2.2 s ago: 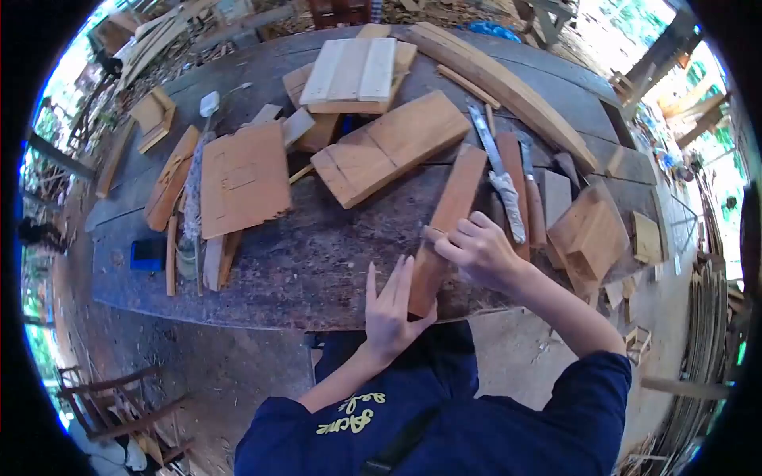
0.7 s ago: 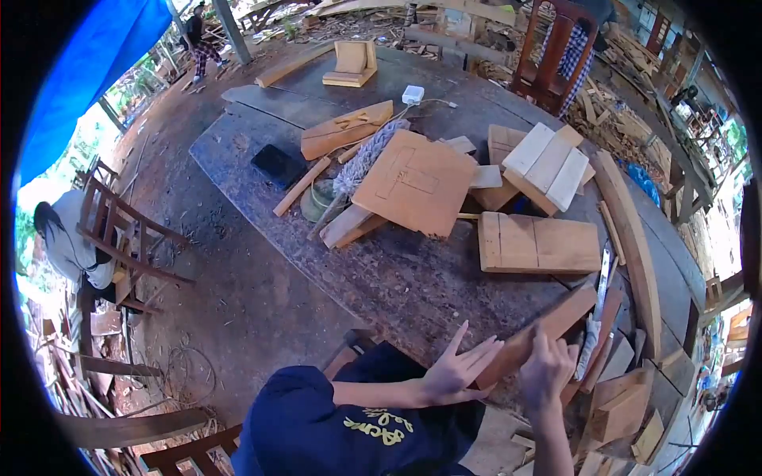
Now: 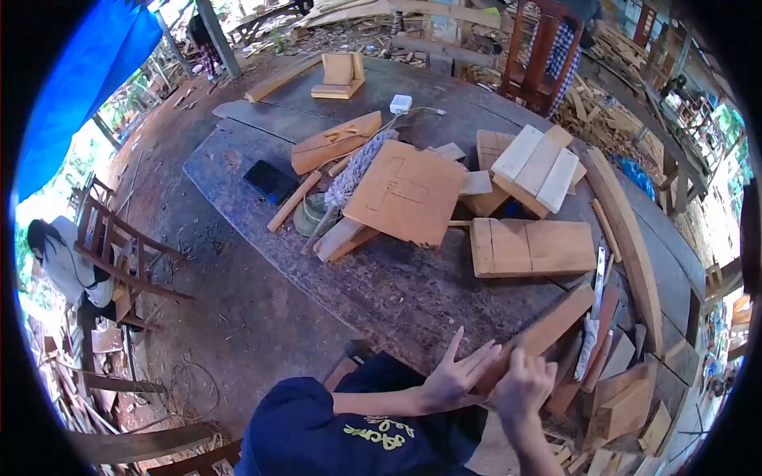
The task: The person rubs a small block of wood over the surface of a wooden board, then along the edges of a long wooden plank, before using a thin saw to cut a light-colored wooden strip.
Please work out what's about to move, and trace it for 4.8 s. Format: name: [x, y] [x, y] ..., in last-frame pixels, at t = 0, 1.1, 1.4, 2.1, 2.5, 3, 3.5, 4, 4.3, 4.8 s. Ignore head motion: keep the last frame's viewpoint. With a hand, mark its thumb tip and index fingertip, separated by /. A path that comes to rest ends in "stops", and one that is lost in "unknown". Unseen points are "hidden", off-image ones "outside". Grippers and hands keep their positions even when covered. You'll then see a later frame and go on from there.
small dark sanding block: [519, 347] [586, 283] [552, 312] [531, 335] [592, 289] [530, 338] [544, 324] [534, 376] [479, 374] [484, 342]
square wooden board with drawn outline: [406, 193] [406, 193] [406, 193] [406, 193] [406, 193] [406, 193] [406, 193] [406, 193] [406, 192] [396, 179]
right hand: [515, 365]/[517, 356] [585, 286]/[589, 274] [552, 325]/[554, 308] [533, 349]/[537, 330] [592, 298]/[593, 284] [535, 351]/[538, 330] [542, 337]/[549, 317] [530, 385]/[539, 367] [479, 379]/[485, 361] [485, 348]/[484, 333]

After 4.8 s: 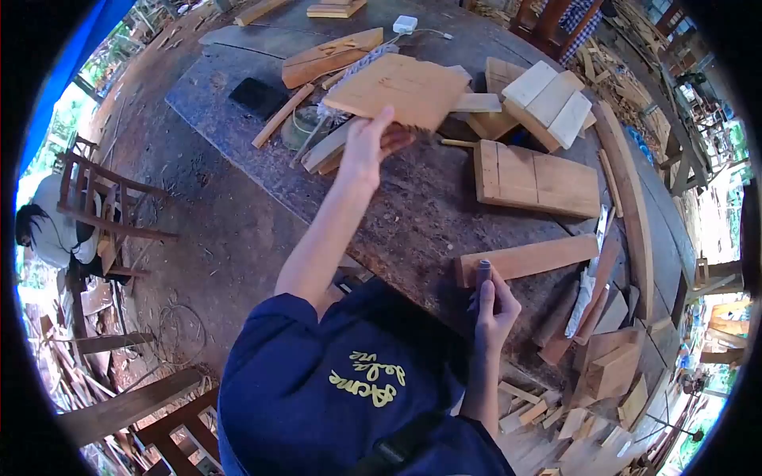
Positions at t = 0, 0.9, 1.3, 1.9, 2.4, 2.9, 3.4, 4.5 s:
long reddish wooden plank: [530, 259] [530, 259] [530, 259] [530, 259] [530, 259] [530, 259] [530, 259] [489, 236]
small dark sanding block: [483, 274] [474, 272] [529, 262] [563, 282] [591, 299] [591, 299] [591, 299] hidden
square wooden board with drawn outline: [398, 92] [439, 78] stops
light-colored wooden strip: [474, 102] [462, 108] [462, 105] [467, 102] [462, 96] [492, 216] [515, 289] [545, 280]
thin saw with cloth-wrapped handle: [592, 271] [592, 271] [592, 271] [592, 271] [592, 271] [589, 275] [589, 303] [600, 339]
left hand: [389, 107]/[396, 111] [451, 117]/[433, 95] [439, 115]/[426, 108] [416, 118]/[450, 107] [419, 106]/[451, 92] [498, 208]/[497, 193] [506, 309]/[538, 249] [535, 298]/[563, 270]
right hand: [485, 280]/[485, 263] [482, 281]/[483, 265] [542, 280]/[547, 263] [607, 330]/[615, 291] [615, 351]/[618, 316] [582, 300]/[593, 308] [579, 337]/[585, 341] [568, 360]/[567, 354]

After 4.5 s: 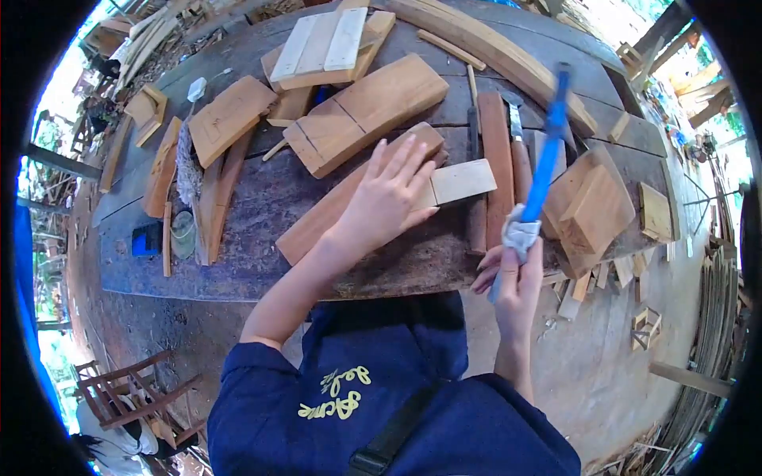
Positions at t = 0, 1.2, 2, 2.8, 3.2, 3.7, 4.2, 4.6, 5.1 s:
long reddish wooden plank: [351, 196] [333, 205] stops
light-colored wooden strip: [436, 187] [436, 167] [421, 158] [400, 160] [406, 164] stops
thin saw with cloth-wrapped handle: [536, 196] [452, 222] [448, 212] [415, 196] [415, 195] [412, 182] [423, 212] [422, 210] [412, 174]
left hand: [430, 214]/[433, 167] [399, 155]/[381, 143] [405, 177]/[388, 143] [365, 153]/[362, 165] [372, 151]/[366, 164] stops
right hand: [509, 247]/[505, 241] [450, 275]/[461, 271] [447, 268]/[457, 263] [423, 239]/[435, 243] [421, 238]/[431, 245] [418, 230]/[429, 234] [424, 259]/[437, 256] [425, 259]/[436, 261] [413, 220]/[425, 226]

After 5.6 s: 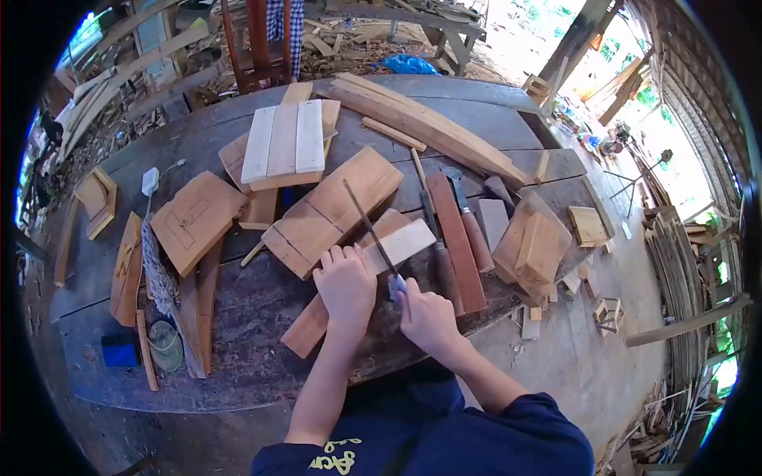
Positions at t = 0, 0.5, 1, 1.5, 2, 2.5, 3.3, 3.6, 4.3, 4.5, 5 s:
light-colored wooden strip: [388, 250] [388, 251] [386, 252] [395, 250] [412, 244] [423, 253] [417, 251] [415, 248] [412, 244] [410, 241] [407, 239]
thin saw with cloth-wrapped handle: [386, 257] [403, 286] [417, 261] [428, 268] [449, 263] [439, 275] [426, 276] [421, 267] [431, 291] [419, 264] [421, 274]
left hand: [360, 250]/[353, 259] [356, 249]/[349, 258] [376, 267]/[353, 243] [379, 278]/[375, 243] [379, 269]/[385, 253] [398, 259]/[399, 243] [382, 239]/[371, 231] [381, 236]/[371, 232] [378, 234]/[371, 234] stops
right hand: [398, 295]/[409, 295] [417, 325]/[427, 323] [427, 307]/[431, 307] [436, 312]/[431, 315] [450, 316]/[440, 318] [447, 316]/[443, 317] [436, 315]/[442, 322] [431, 304]/[438, 311] [440, 328]/[447, 332] [428, 300]/[437, 304] [428, 311]/[436, 315]

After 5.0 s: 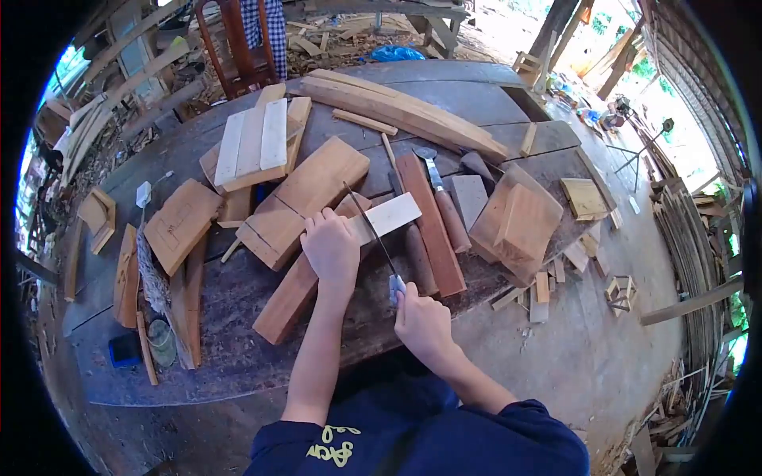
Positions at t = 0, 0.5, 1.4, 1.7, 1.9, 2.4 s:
light-colored wooden strip: [373, 223] [383, 252] [366, 263] stops
thin saw with cloth-wrapped handle: [387, 257] [411, 274] [390, 288] [379, 295] stops
left hand: [336, 217]/[333, 222] [364, 271]/[358, 249] [345, 282]/[344, 273] [345, 291]/[345, 279] [342, 288]/[343, 279] [338, 286]/[341, 276]
right hand: [396, 295]/[407, 299] [419, 320]/[422, 323] [409, 333]/[411, 334] [400, 337]/[409, 339] stops

